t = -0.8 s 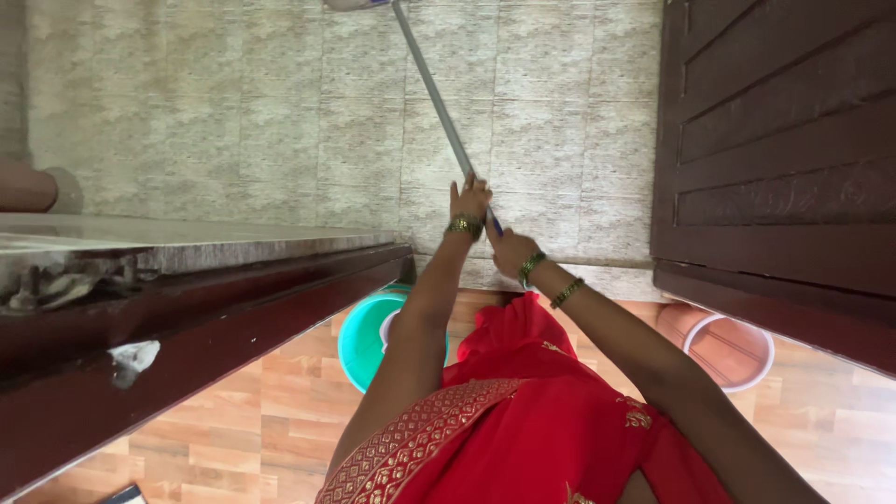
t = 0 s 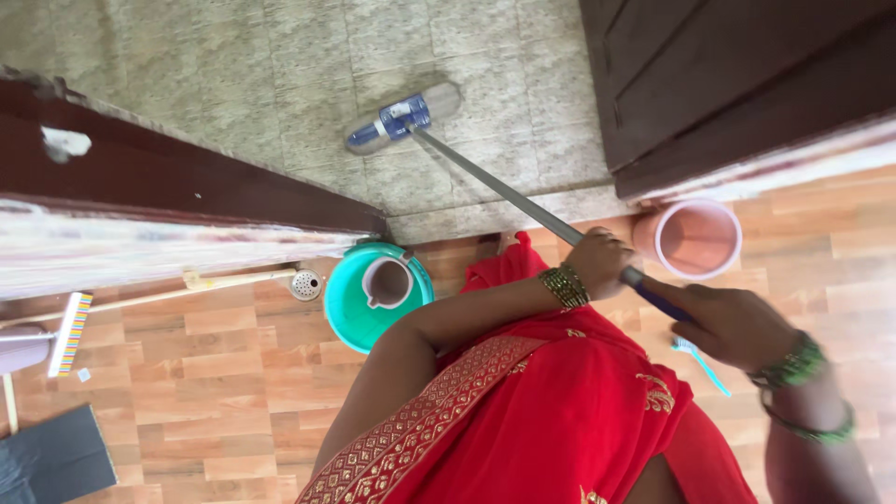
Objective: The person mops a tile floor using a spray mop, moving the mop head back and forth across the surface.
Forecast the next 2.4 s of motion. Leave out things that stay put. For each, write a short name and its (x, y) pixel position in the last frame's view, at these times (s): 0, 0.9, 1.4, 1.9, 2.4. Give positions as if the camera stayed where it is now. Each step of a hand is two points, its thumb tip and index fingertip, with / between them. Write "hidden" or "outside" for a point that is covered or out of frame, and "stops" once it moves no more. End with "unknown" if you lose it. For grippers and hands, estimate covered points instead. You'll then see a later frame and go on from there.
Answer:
flat mop with grey pole and blue head: (501, 188) (505, 181) (445, 25) (448, 85) (526, 197)
left hand: (624, 275)/(619, 269) (617, 297)/(635, 285) (524, 103)/(530, 87) (524, 205)/(528, 201) (636, 356)/(649, 325)
right hand: (665, 332)/(637, 271) (655, 336)/(654, 296) (542, 116)/(543, 87) (544, 239)/(537, 199) (662, 381)/(660, 329)

